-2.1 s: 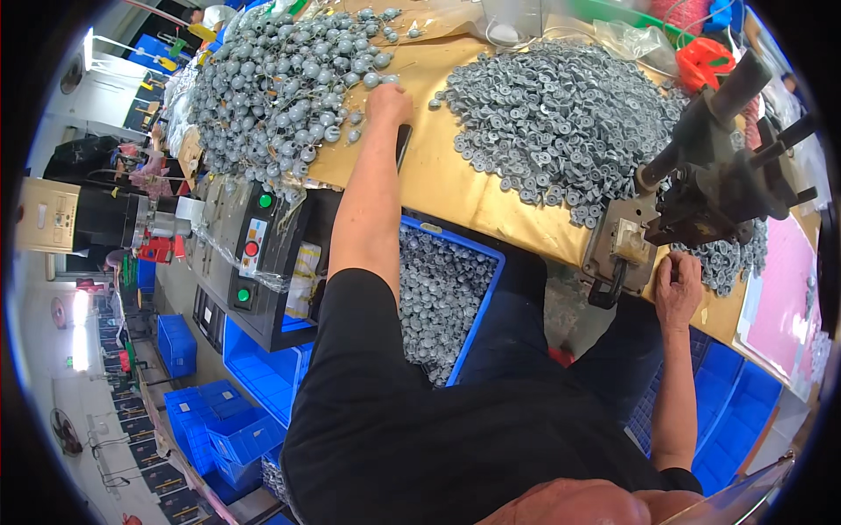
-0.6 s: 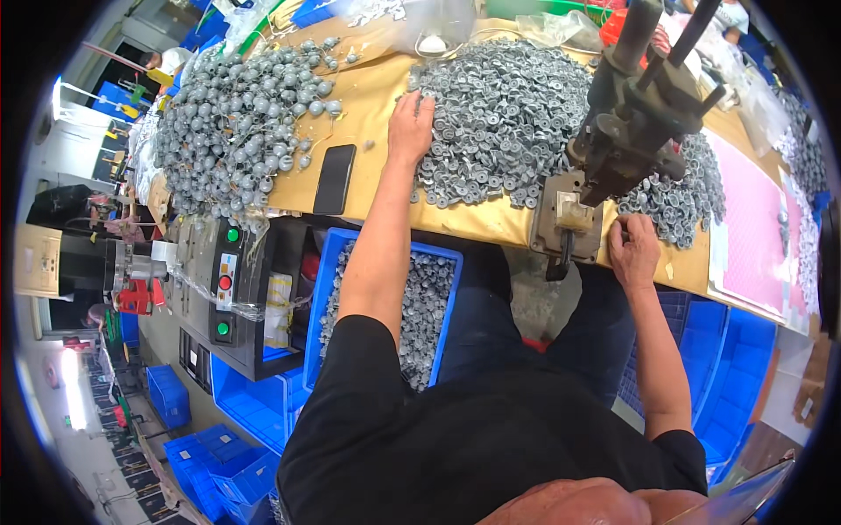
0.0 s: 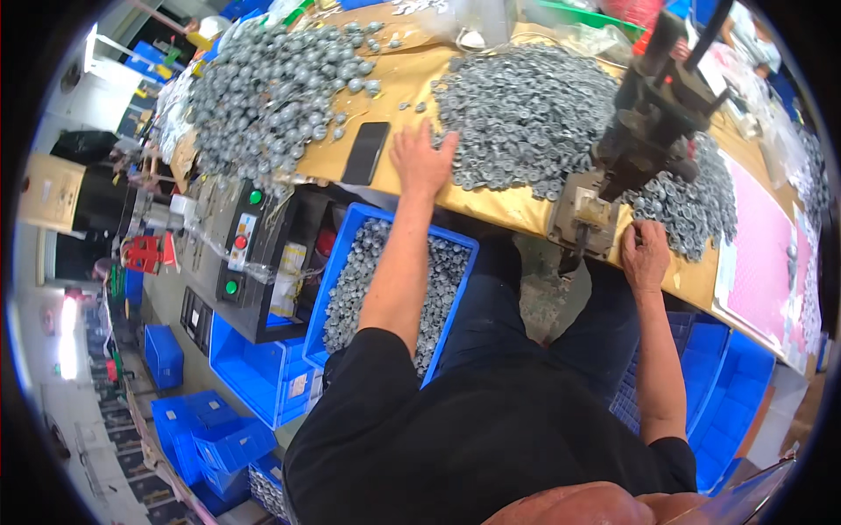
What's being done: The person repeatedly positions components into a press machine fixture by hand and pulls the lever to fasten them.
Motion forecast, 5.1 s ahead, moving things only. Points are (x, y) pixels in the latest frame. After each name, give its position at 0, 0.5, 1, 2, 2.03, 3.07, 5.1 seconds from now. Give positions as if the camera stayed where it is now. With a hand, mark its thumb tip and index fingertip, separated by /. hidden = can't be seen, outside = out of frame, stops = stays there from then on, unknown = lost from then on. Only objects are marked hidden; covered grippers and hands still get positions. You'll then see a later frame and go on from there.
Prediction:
press lever with red and white wrapping: (681, 55) hidden hidden hidden hidden hidden (697, 59)
gray domed plastic cap: hidden hidden hidden (642, 222) (642, 221) (591, 201) hidden
left hand: (452, 134)/(421, 117) (472, 150)/(441, 133) (490, 154)/(464, 137) (492, 190)/(488, 186) (492, 191)/(488, 187) (536, 197)/(534, 190) (589, 191)/(590, 189)
right hand: (635, 226)/(636, 226) (642, 222)/(648, 216) (651, 227)/(655, 223) (639, 221)/(648, 212) (637, 219)/(647, 210) (595, 204)/(600, 199) (693, 73)/(685, 93)

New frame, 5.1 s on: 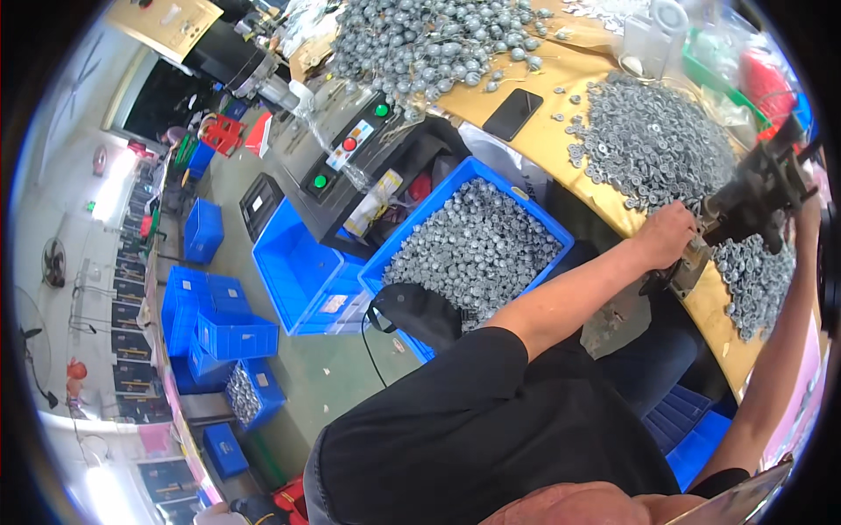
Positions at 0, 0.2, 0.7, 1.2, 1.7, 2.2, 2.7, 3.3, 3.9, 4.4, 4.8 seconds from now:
press lever with red and white wrapping: (804, 164) (776, 230) (783, 202) (783, 202) (783, 202) (783, 202) (783, 202) (783, 202) (783, 202) (783, 202) hidden
gray domed plastic cap: hidden hidden hidden hidden hidden (723, 317) (722, 310) (704, 257) (684, 246) stops
gray plastic disc: hidden hidden hidden hidden hidden (623, 207) (618, 203) (639, 219) (658, 223) (662, 223) (681, 232)
left hand: (690, 233)/(690, 233) (650, 224)/(648, 223) (485, 235)/(478, 215) (624, 210)/(623, 195) (629, 203)/(626, 188) (627, 215)/(615, 201) (611, 208)/(609, 200) (633, 218)/(633, 211) (652, 224)/(652, 218) (661, 220)/(661, 214) (676, 227)/(677, 221)
right hand: (797, 176)/(787, 189) (773, 246)/(760, 254) (714, 309)/(722, 305) (713, 316)/(723, 312) (724, 313)/(734, 307) (716, 311)/(721, 318) (718, 310)/(722, 307) (701, 258)/(709, 249) (684, 253)/(692, 249) (692, 250)/(691, 250) (694, 244)/(694, 246)

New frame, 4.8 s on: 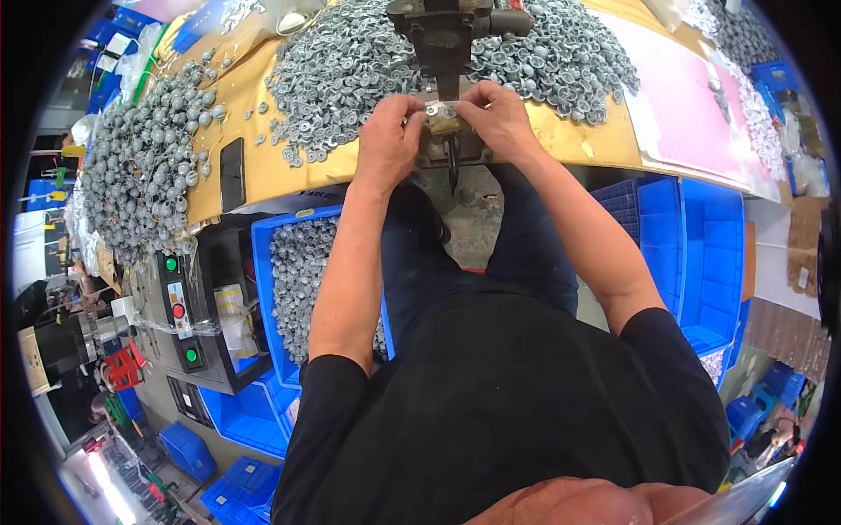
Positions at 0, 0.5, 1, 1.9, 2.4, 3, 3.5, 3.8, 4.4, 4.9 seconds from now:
gray plastic disc: (432, 110) (446, 106) (455, 106) (435, 108) hidden hidden hidden hidden hidden hidden
left hand: (423, 113)/(420, 106) (438, 108)/(432, 100) (440, 106)/(435, 99) (413, 112)/(411, 106) (313, 208)/(300, 200) (327, 150)/(314, 148) (331, 151)/(327, 141) (352, 150)/(354, 146) (353, 143)/(345, 140) (360, 143)/(351, 137)
right hand: (459, 103)/(464, 104) (459, 106)/(466, 106) outside outside (586, 103)/(593, 102) (577, 97)/(580, 93) (459, 113)/(463, 100) (456, 110)/(462, 96) (460, 104)/(463, 99) (471, 100)/(477, 98)

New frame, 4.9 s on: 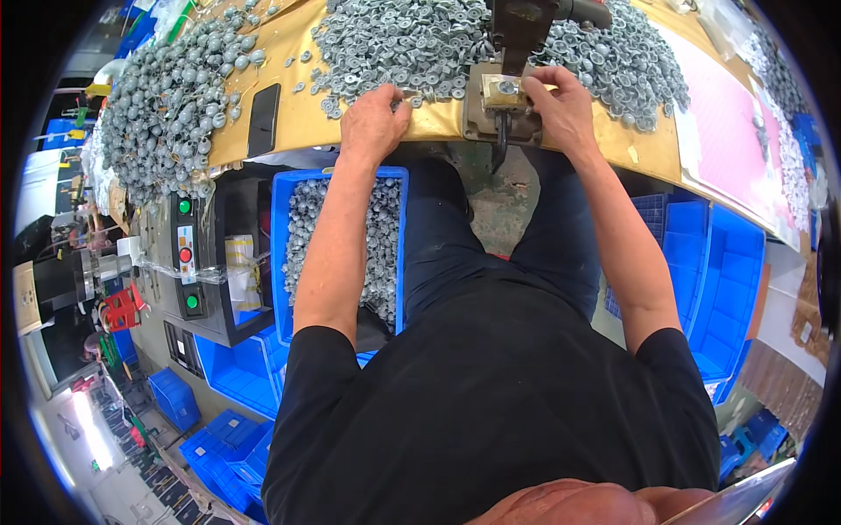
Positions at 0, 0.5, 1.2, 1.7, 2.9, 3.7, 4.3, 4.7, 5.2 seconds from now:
gray plastic disc: (398, 102) (379, 104) (380, 113) (372, 110) hidden hidden hidden hidden hidden
left hand: (405, 103)/(396, 95) (378, 112)/(372, 104) (377, 116)/(370, 113) (372, 114)/(365, 111) (361, 103)/(354, 105) (362, 107)/(351, 110) (374, 90)/(365, 85) (369, 86)/(364, 84) (360, 89)/(356, 86)
right hand: (527, 79)/(531, 79) (528, 85)/(534, 85) (509, 93)/(529, 91) (507, 88)/(528, 89) (513, 89)/(525, 87) (517, 91)/(524, 92) (564, 73)/(549, 78) (565, 63)/(551, 73) (570, 65)/(551, 74)

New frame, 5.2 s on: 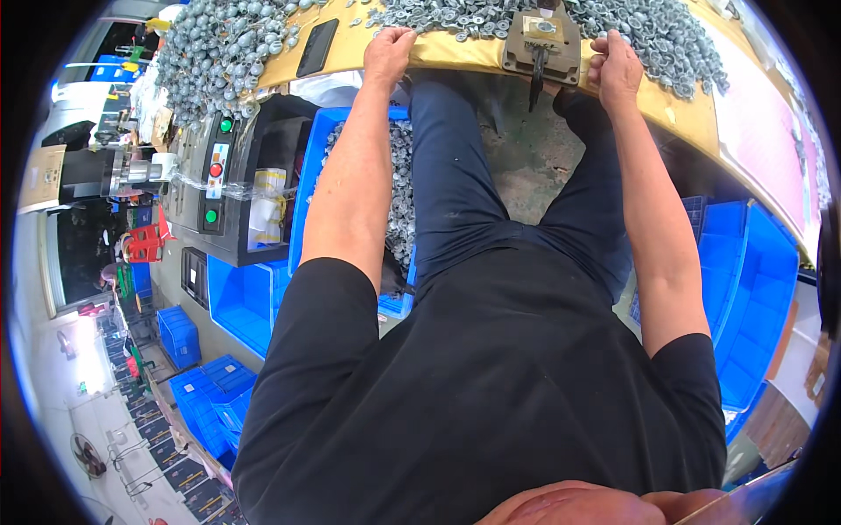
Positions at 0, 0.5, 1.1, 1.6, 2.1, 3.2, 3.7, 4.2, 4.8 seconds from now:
gray plastic disc: hidden hidden hidden (434, 49) (487, 37) (550, 34) (552, 38) (533, 28) hidden
left hand: (416, 31)/(412, 31) (411, 40)/(407, 41) (412, 51)/(409, 51) (431, 52)/(426, 52) (472, 37)/(470, 34) (540, 29)/(535, 25) (540, 32)/(538, 26) (519, 25)/(519, 22) (445, 54)/(437, 46)
right hand: (614, 30)/(597, 39) (595, 35)/(586, 48) (575, 50)/(579, 58) (563, 40)/(582, 59) (577, 44)/(587, 57) unknown

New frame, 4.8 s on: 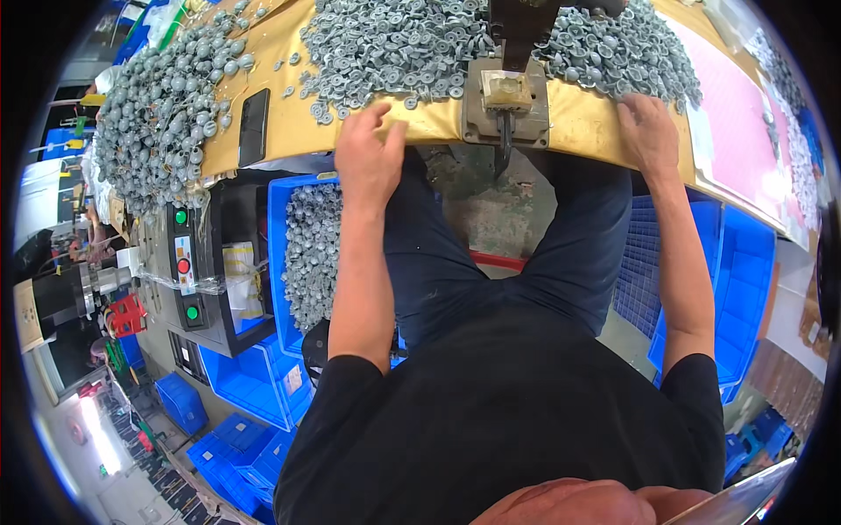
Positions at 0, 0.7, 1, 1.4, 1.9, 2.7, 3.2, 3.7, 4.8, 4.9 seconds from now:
gray domed plastic cap: hidden hidden (643, 106) (534, 87) (513, 82) (516, 87) (516, 87) (515, 78) hidden hidden
gray plastic disc: hidden (419, 102) (424, 104) (428, 107) (456, 90) (516, 84) (511, 84) (512, 75) hidden hidden
gray domed plastic cap: hidden hidden hidden hidden hidden hidden hidden hidden (573, 76) (537, 81)
left hand: (395, 123)/(383, 112) (428, 110)/(415, 99) (432, 109)/(420, 94) (430, 114)/(419, 97) (445, 97)/(439, 87) (501, 78)/(493, 67) (501, 84)/(495, 73) (496, 74)/(493, 69) (345, 118)/(330, 115) (352, 118)/(339, 114)
right hand: (622, 103)/(630, 100) (614, 106)/(618, 102) (629, 102)/(635, 100) (534, 89)/(538, 75) (521, 78)/(534, 75) (570, 17)/(561, 25) (658, 191)/(633, 136) unknown

